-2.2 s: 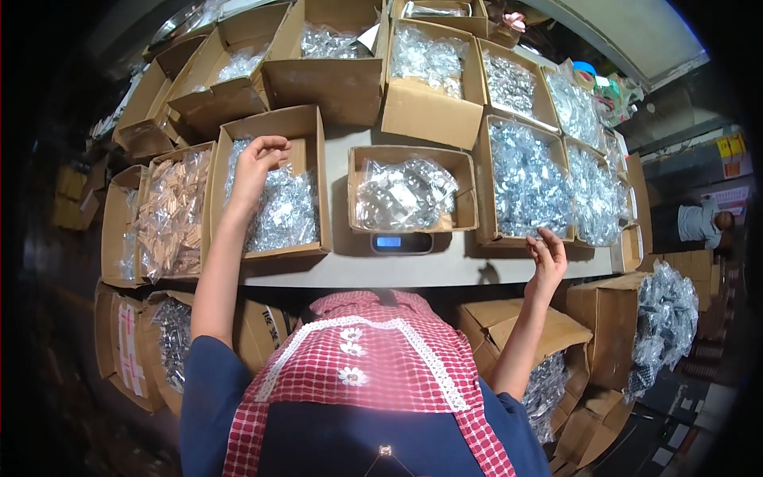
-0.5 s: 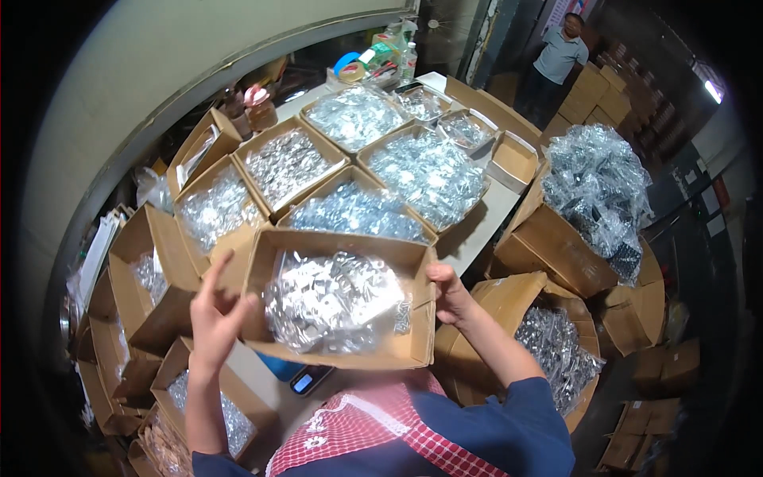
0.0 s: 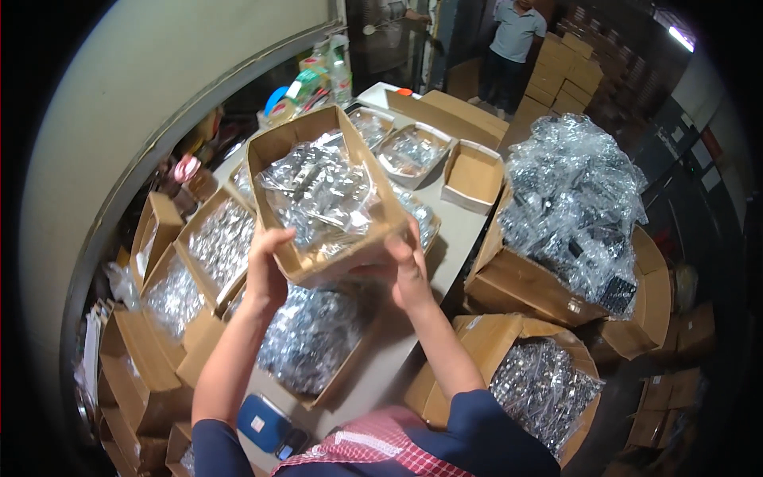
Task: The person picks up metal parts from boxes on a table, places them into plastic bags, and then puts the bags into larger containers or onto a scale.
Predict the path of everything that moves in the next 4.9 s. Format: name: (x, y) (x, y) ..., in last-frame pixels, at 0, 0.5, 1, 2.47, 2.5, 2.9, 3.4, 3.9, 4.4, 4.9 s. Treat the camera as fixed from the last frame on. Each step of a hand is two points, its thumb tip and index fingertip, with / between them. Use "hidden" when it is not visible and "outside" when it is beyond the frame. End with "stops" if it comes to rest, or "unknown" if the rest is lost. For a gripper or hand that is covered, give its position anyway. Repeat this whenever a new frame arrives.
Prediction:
small white-sided cardboard box: (327, 197) (418, 141) (443, 146) (444, 149) (445, 148) (457, 143) (447, 140) (425, 116) (227, 229) (201, 417)
bunch of bagged metal hardware: (317, 193) (416, 136) (460, 160) (472, 169) (474, 169) (475, 177) (477, 183) (467, 184) stops
left hand: (281, 229)/(283, 223) (402, 122)/(392, 114) (447, 136)/(431, 114) (431, 134)/(422, 152) (431, 134)/(422, 152) (444, 157)/(449, 126) (414, 143)/(417, 109) (372, 147)/(369, 104) (241, 306)/(217, 292) outside/(165, 476)
right hand: (398, 240)/(397, 212) (458, 215)/(460, 205) (458, 211)/(465, 198) (463, 194)/(462, 185) (463, 195)/(463, 185) (427, 146)/(435, 136) (452, 175)/(451, 166) (438, 187)/(443, 175) (305, 300)/(334, 247) (244, 380)/(220, 337)

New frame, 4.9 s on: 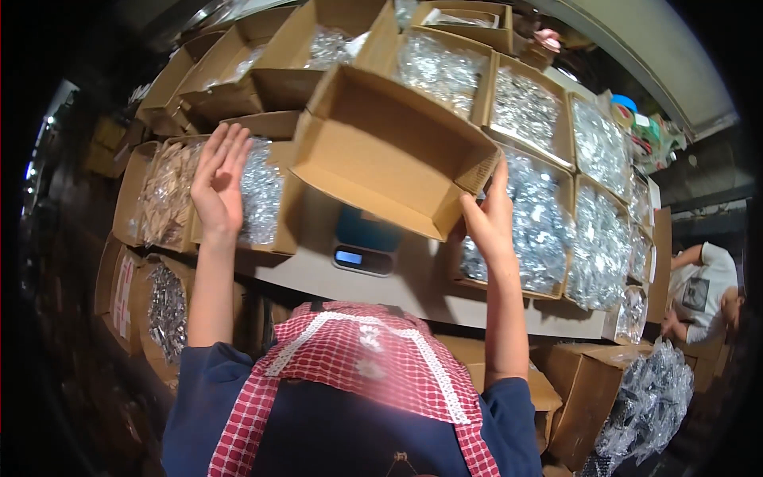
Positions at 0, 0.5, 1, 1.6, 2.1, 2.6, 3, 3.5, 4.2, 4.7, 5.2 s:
small white-sided cardboard box: (393, 153) (374, 199) stops
handful of metal rings and small packets: hidden hidden hidden (192, 66) (234, 90) (239, 59) (354, 55) (340, 19) (356, 215) (353, 206) (353, 206)
left hand: (218, 148)/(228, 127) (167, 125)/(171, 113) (221, 109)/(225, 104) (185, 60)/(186, 62) (220, 93)/(236, 88) (244, 43)/(243, 54) (344, 64)/(343, 56) outside/(350, 3) (383, 204)/(409, 193) (381, 141)/(385, 135) (464, 148)/(473, 145)
right hand: (471, 196)/(502, 152) (456, 220)/(461, 182) (519, 181)/(520, 180) (508, 169)/(532, 157) (513, 202)/(531, 191) (539, 262)/(555, 256) (518, 246)/(533, 238) (517, 340)/(523, 328) (517, 142)/(515, 130) (456, 102)/(455, 97) (527, 129)/(533, 130)

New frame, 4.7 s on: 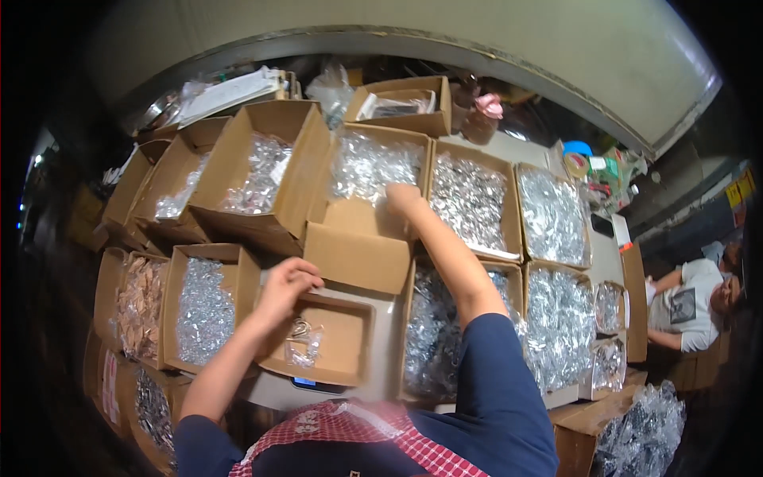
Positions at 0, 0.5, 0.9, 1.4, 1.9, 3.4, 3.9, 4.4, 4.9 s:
bunch of small clear screw packets: hidden (373, 294) (381, 310) (375, 299) (395, 309) (335, 336) stops
bag of bluish metal parts: hidden hidden hidden hidden hidden hidden hidden (357, 311) (293, 322)
left hand: (312, 280)/(316, 271) (391, 279)/(402, 269) (391, 284)/(402, 278) (387, 278)/(397, 275) (394, 275)/(408, 280) (322, 326)/(313, 303) (242, 335)/(230, 313) (201, 328)/(198, 317) (242, 293)/(244, 296)
right hand: (393, 204)/(392, 197) (467, 221)/(475, 218) (494, 225)/(490, 222) (541, 230)/(561, 221) (555, 238)/(548, 231) (503, 267)/(504, 261) (495, 258)/(500, 253) (361, 303)/(361, 306) (406, 345)/(403, 333)

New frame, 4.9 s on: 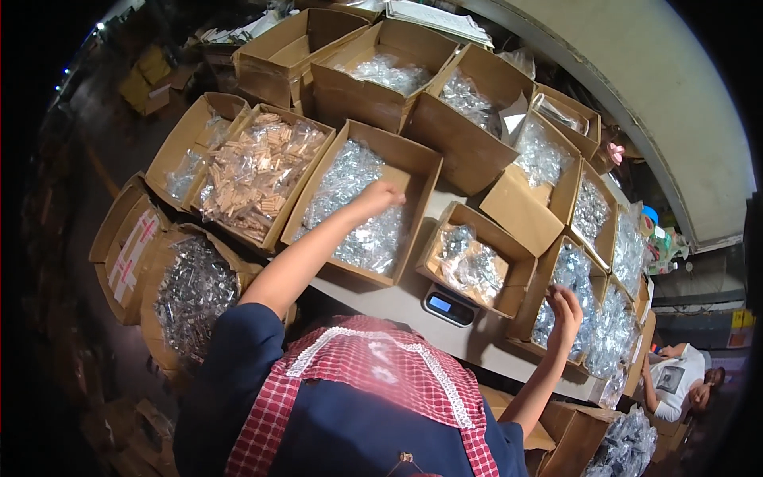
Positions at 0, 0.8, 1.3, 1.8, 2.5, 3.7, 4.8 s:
bunch of dowel and screw packets: (391, 203) (315, 145) (242, 157) (215, 141) (198, 127) (495, 259) (478, 257)
left hand: (404, 198)/(399, 201) (334, 137)/(333, 139) (257, 155)/(253, 152) (222, 133)/(213, 142) (193, 104)/(203, 114) (517, 253)/(518, 255) (210, 239)/(211, 237)
right hand: (559, 296)/(556, 287) (502, 256)/(508, 239) (506, 252)/(514, 235) (518, 262)/(531, 257) (532, 330)/(535, 321) (504, 445)/(508, 439) (307, 340)/(305, 330)

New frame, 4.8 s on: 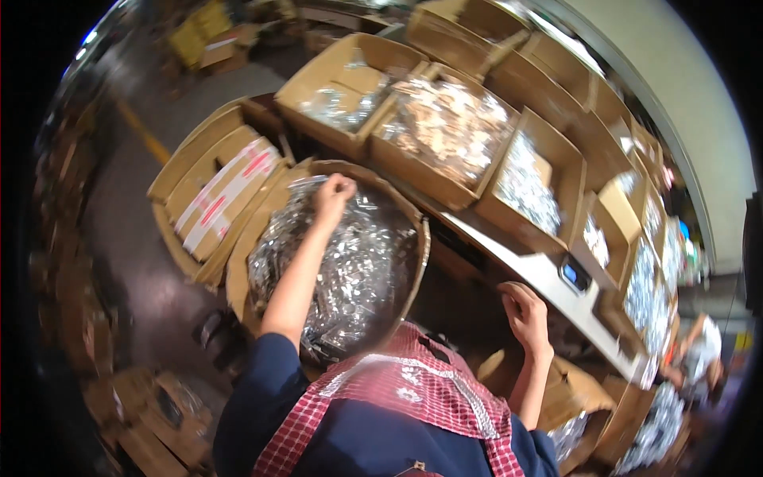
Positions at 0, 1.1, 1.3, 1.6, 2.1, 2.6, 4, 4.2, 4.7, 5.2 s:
clear bag of metal brackets: hidden (519, 380) (532, 379) (564, 357) (554, 260) (512, 220) (601, 245) stops
clear bag of metal hinges: hidden outside outside outside (650, 349) (612, 245) hidden hidden hidden hidden
left hand: (354, 188)/(352, 186) (555, 382)/(545, 390) (557, 388)/(553, 376) (579, 375)/(585, 357) (571, 261)/(571, 247) (522, 204)/(523, 196) (548, 183)/(543, 168) (570, 183)/(565, 169) (564, 175)/(559, 162) (561, 170)/(558, 159)
right hand: (508, 297)/(506, 287) outside outside outside (663, 357)/(662, 354) (635, 230)/(631, 224) (651, 307)/(655, 301) (654, 304)/(658, 298) (652, 302)/(656, 295) (647, 301)/(651, 295)

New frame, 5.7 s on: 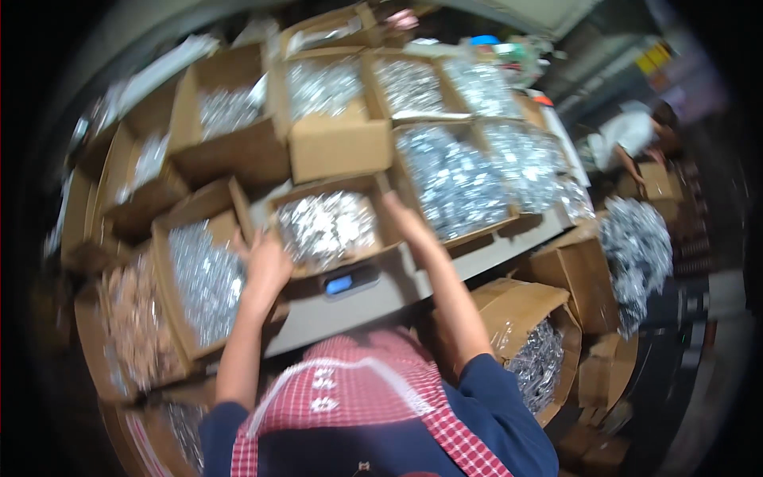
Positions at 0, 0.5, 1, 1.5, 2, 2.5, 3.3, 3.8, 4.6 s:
small white-sided cardboard box: (333, 227) (428, 217) (557, 138) (568, 124) (557, 111) (549, 106) (573, 107) (476, 129) (329, 204)
clear bag of metal brackets: (327, 228) (407, 216) (553, 125) (566, 117) (548, 106) (529, 107) (534, 112) (534, 112) hidden
left hand: (284, 256)/(273, 239) (348, 209)/(336, 183) (442, 97)/(427, 82) (420, 144)/(405, 121) (422, 140)/(405, 120) (422, 140)/(404, 120) (417, 141)/(405, 121) (381, 115)/(389, 120) (280, 232)/(264, 220)
right hand: (389, 196)/(388, 207) (508, 197)/(476, 182) (603, 184)/(583, 167) (595, 129)/(590, 132) (567, 94)/(575, 99) (541, 89)/(552, 88) (574, 91)/(583, 90) (538, 117)/(522, 111) (388, 191)/(389, 163)

